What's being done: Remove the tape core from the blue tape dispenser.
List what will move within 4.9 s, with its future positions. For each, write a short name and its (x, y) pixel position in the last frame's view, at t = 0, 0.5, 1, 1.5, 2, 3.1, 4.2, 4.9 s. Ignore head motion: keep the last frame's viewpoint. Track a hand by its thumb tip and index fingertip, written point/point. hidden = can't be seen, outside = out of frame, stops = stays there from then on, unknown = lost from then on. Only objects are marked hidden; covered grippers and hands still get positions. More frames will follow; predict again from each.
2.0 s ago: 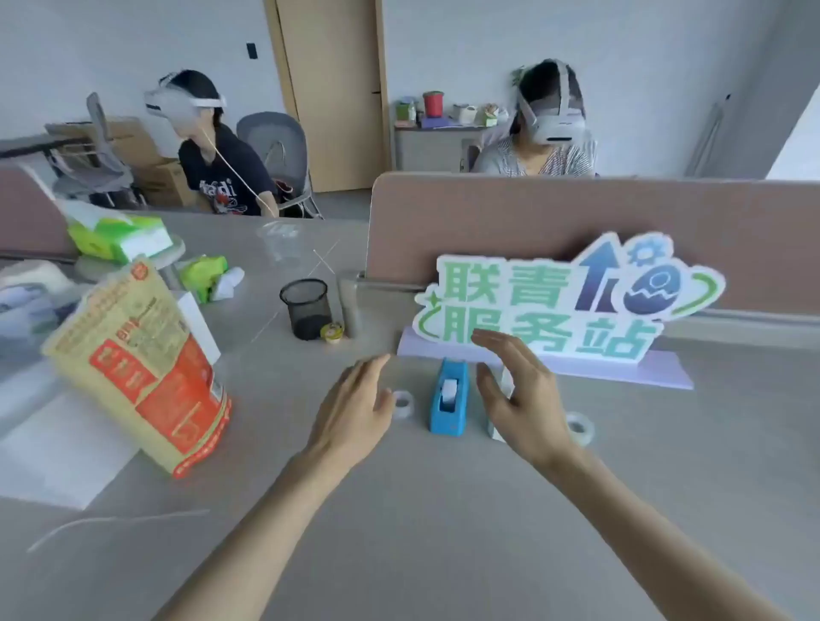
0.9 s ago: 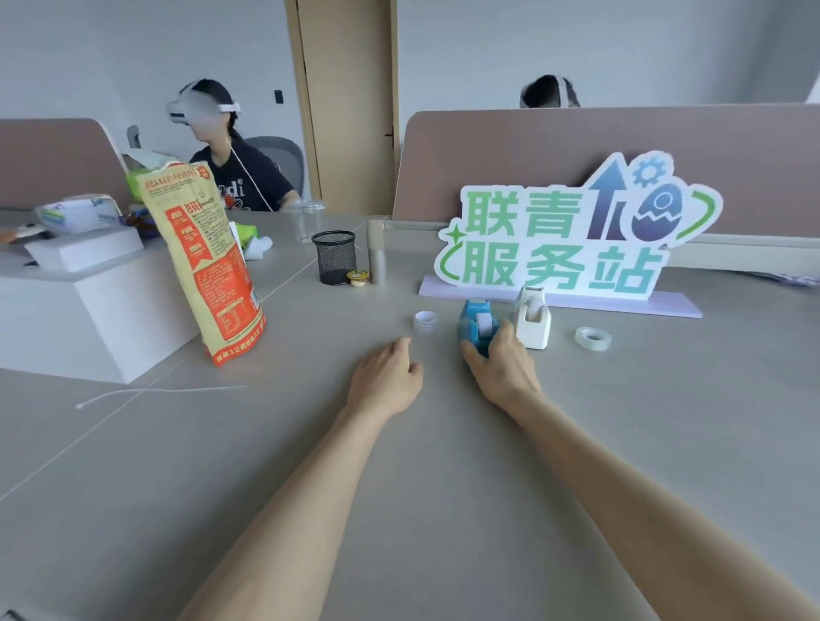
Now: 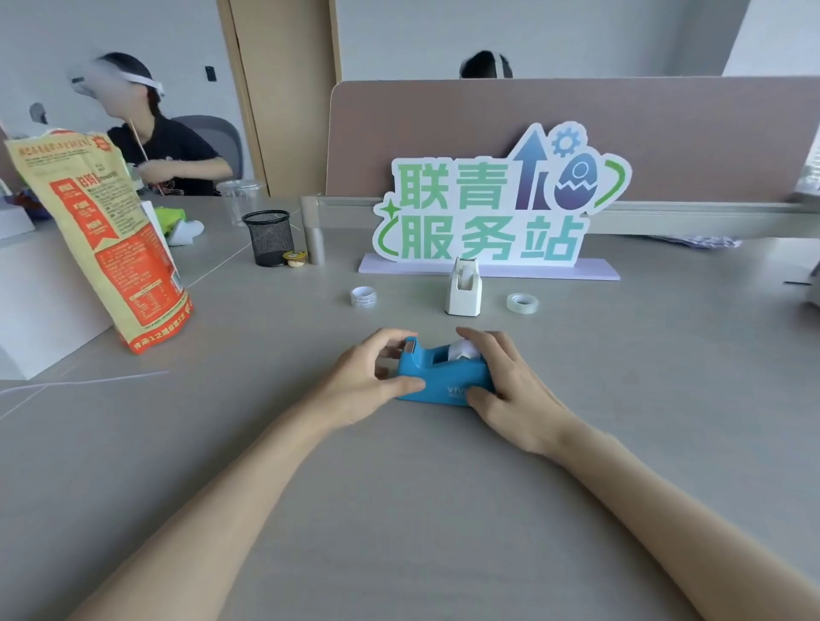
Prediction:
blue tape dispenser: (445, 375) (446, 371) (453, 372) (456, 373) (454, 373) (442, 340) stops
empty translucent tape core: (464, 351) hidden hidden hidden (468, 348) (453, 368) (459, 379) (465, 378)
small white plastic spindle: hidden hidden hidden hidden hidden (455, 380) (430, 382) (430, 382)
left hand: (422, 383)/(421, 337) (421, 373)/(420, 330) (421, 376)/(417, 331) (418, 376)/(419, 333) (420, 373)/(419, 336) (451, 371)/(436, 364) (390, 347)/(380, 368) (364, 310)/(363, 305)
right hand: (472, 388)/(457, 331) (466, 348)/(447, 338) (467, 339)/(452, 345) (483, 340)/(451, 345) (498, 344)/(466, 348) (461, 367)/(456, 347) (473, 351)/(464, 336) (459, 352)/(451, 333)

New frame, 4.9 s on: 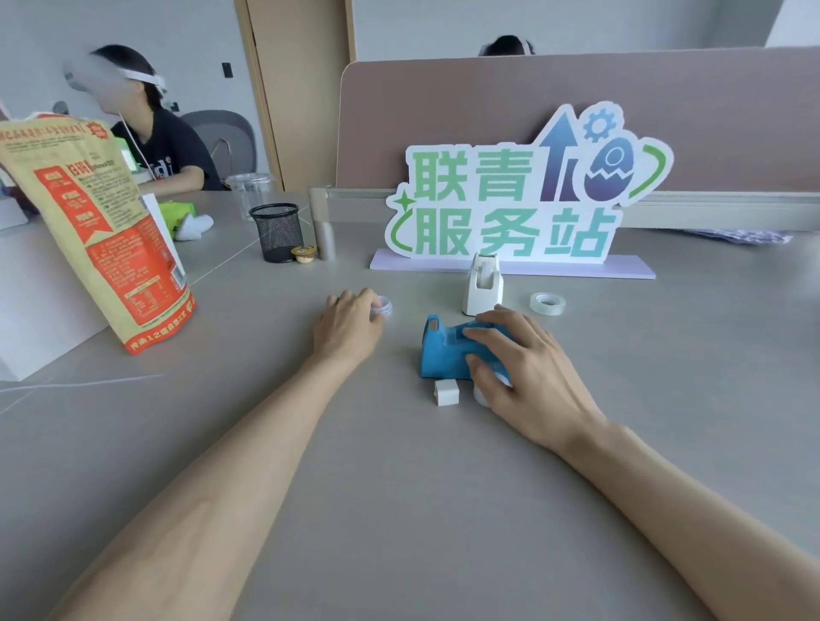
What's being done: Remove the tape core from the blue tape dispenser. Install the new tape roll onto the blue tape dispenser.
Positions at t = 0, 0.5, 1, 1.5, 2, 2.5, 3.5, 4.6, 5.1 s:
clear tape roll with printed core: (381, 307) (413, 356) (406, 344) (423, 356) (427, 362) (434, 364) (451, 358) (453, 362) (448, 364)
small white plastic spindle: (446, 392) (446, 392) (447, 366) (443, 358) (441, 364) (447, 367) (453, 365) (455, 362) (449, 367)
left hand: (375, 310)/(373, 304) (410, 358)/(404, 368) (393, 344)/(407, 347) (414, 361)/(439, 360) (429, 369)/(440, 364) (436, 376)/(443, 361) (418, 344)/(437, 340) (411, 347)/(421, 353) (415, 359)/(423, 373)
right hand: (479, 359)/(469, 336) (459, 392)/(454, 371) (460, 379)/(452, 356) (457, 374)/(451, 349) (455, 381)/(450, 358) (447, 386)/(480, 378) (451, 373)/(456, 359) (455, 368)/(462, 347) (453, 373)/(456, 349)

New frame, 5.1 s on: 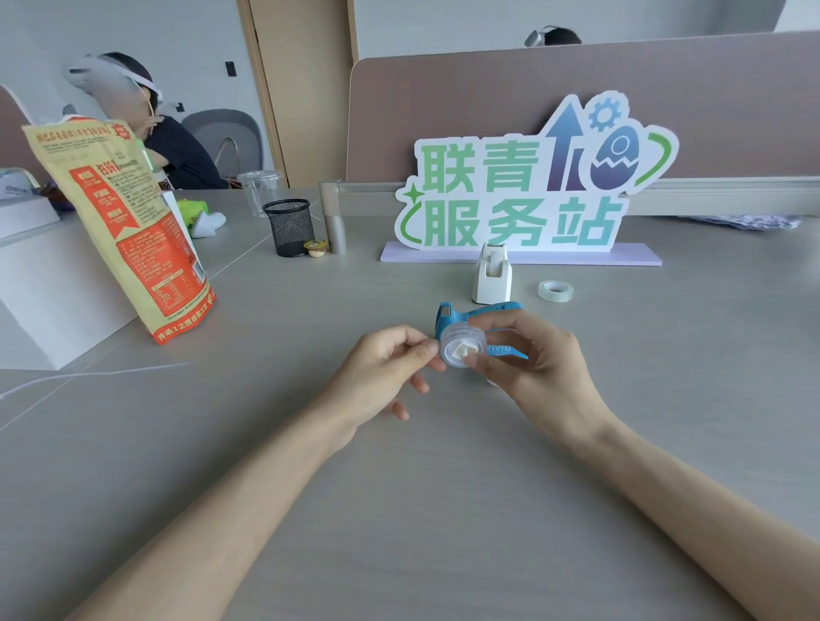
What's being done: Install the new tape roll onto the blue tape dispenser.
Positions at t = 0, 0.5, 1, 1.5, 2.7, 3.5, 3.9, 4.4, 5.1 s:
clear tape roll with printed core: (463, 346) (504, 299) (501, 299) (500, 311) stops
small white plastic spindle: (464, 350) (506, 300) (503, 301) hidden hidden hidden hidden hidden hidden
left hand: (431, 343)/(439, 356) (464, 297)/(464, 306) (467, 302)/(469, 311) (470, 308)/(469, 316) (469, 305)/(468, 314) (436, 296)/(444, 310) (418, 298)/(425, 306) (414, 305)/(422, 316) (427, 318)/(428, 335)
right hand: (467, 354)/(470, 331) (529, 304)/(509, 285) (525, 303)/(509, 288) (528, 314)/(510, 290) (524, 328)/(503, 307) (519, 330)/(497, 301) (517, 332)/(498, 300) stops

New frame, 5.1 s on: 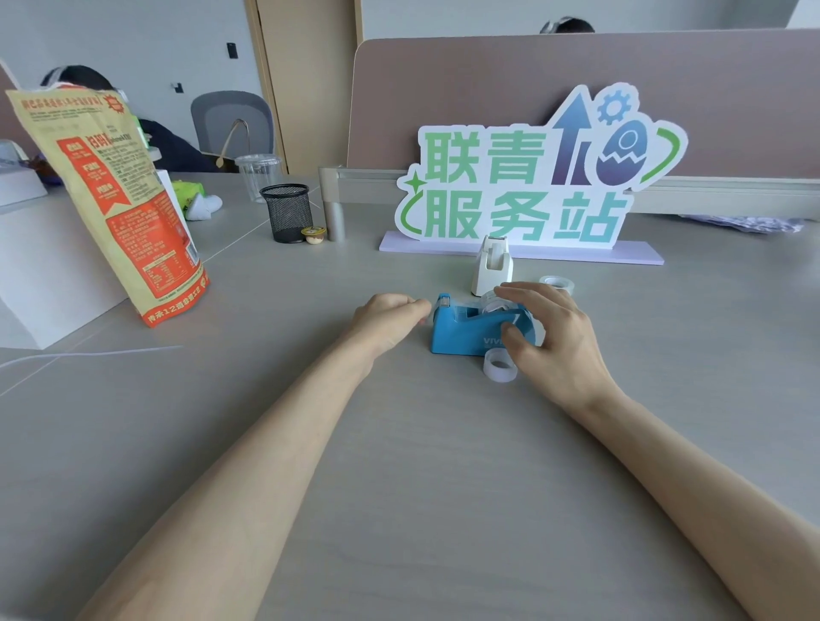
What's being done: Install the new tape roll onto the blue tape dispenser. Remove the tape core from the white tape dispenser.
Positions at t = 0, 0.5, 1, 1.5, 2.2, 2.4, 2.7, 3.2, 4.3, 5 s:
blue tape dispenser: (478, 329) (477, 329) (478, 328) (460, 318) (424, 278) (422, 267) (420, 260) stops
empty translucent tape core: (501, 365) (501, 365) (501, 365) (501, 365) (501, 365) (501, 365) (501, 365) (501, 365) (383, 271) (385, 270)
clear tape roll with printed core: (496, 303) (495, 304) (497, 303) (467, 301) (425, 262) (421, 253) (419, 246) stops
left hand: (425, 308)/(426, 325) (434, 316)/(435, 332) (445, 340)/(427, 315) (437, 327)/(431, 316) (420, 298)/(406, 290) (416, 286)/(403, 284) (415, 278)/(403, 272) (404, 305)/(416, 289) (386, 275)/(379, 280) (416, 322)/(417, 316)
right hand: (512, 329)/(496, 294) (512, 328)/(497, 293) (505, 321)/(508, 285) (491, 335)/(489, 312) (434, 289)/(443, 294) (430, 277)/(441, 286) (430, 271)/(438, 279) (479, 309)/(470, 323) (497, 346)/(482, 343) (481, 306)/(496, 247)

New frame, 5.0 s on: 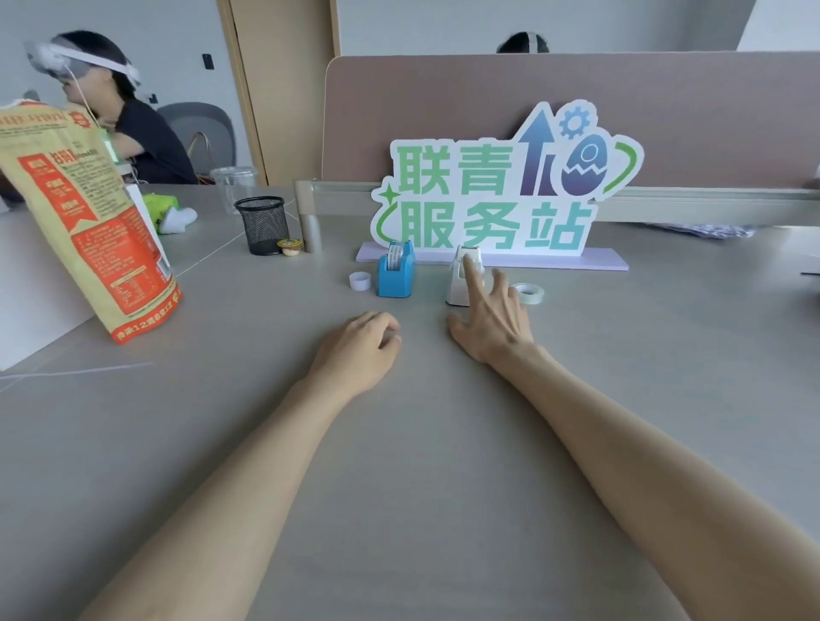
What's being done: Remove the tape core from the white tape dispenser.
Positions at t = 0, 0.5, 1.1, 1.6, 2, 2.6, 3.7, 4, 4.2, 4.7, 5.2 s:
white tape dispenser: (464, 278) (458, 276) (459, 340) (468, 372) (473, 372) (473, 340) stops
thin whitish tape core: hidden hidden (477, 323) (481, 343) (493, 339) (475, 352) (472, 369) (475, 374) (477, 370) (478, 369) (485, 356)
small white plastic spindle: hidden hidden hidden hidden hidden (473, 354) (476, 375) (476, 375) (474, 373) (477, 378) (480, 380)
left hand: (392, 332)/(393, 326) (394, 331)/(396, 325) (420, 341)/(422, 290) (456, 375)/(456, 334) (463, 373)/(461, 334) (434, 330)/(416, 301) (471, 379)/(456, 374) (466, 377)/(461, 364) (461, 370)/(466, 362) (453, 364)/(458, 364) (464, 352)/(473, 338)
right hand: (455, 315)/(468, 258) (453, 291)/(490, 249) (467, 370)/(490, 311) (493, 343)/(475, 319) (505, 328)/(486, 326) (493, 342)/(481, 325) (483, 364)/(467, 362) (481, 384)/(462, 370) (482, 379)/(464, 362) (492, 376)/(475, 366) (493, 364)/(485, 349)

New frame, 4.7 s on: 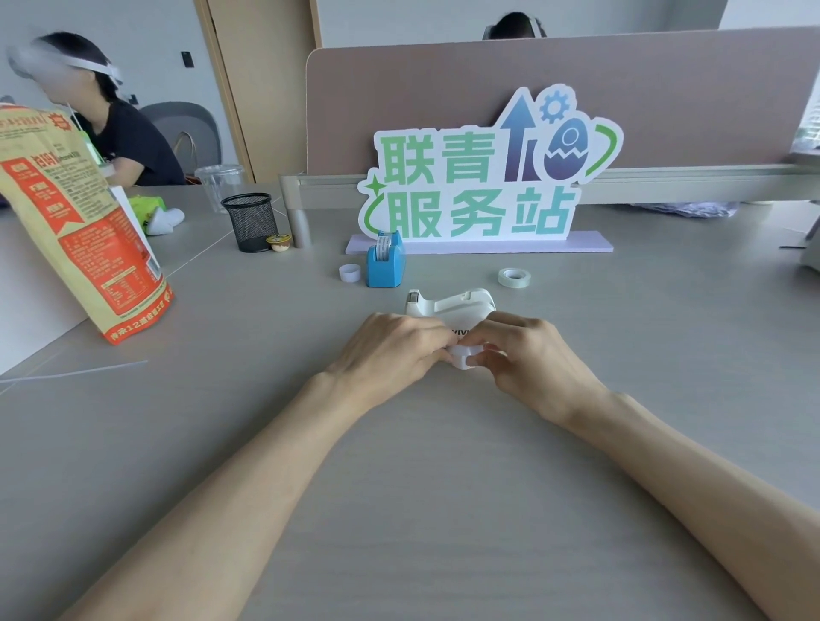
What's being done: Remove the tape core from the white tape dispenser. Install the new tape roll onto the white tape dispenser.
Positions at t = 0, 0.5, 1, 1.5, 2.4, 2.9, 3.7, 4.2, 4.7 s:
thin whitish tape core: (466, 351) (471, 337) (500, 354) stops
small white plastic spindle: (465, 360) (469, 361) (469, 361) (469, 361) (466, 356) (480, 304) (466, 311) stops
clear greenish tape roll: (514, 278) (514, 278) (514, 278) (511, 276) (500, 286) (492, 292) (477, 304) stops
left hand: (442, 347)/(447, 347) (451, 335)/(460, 321) (440, 331)/(456, 327) (440, 333)/(454, 331) (473, 361)/(467, 347) (479, 313)/(466, 302) (474, 322)/(451, 315) stops
right hand: (480, 357)/(463, 348) (480, 345)/(472, 330) (503, 375)/(493, 358) (503, 302)/(501, 273) (503, 297)/(495, 289) (508, 301)/(492, 299) (490, 321)/(476, 313) (489, 322)/(470, 313) (487, 321)/(469, 313)

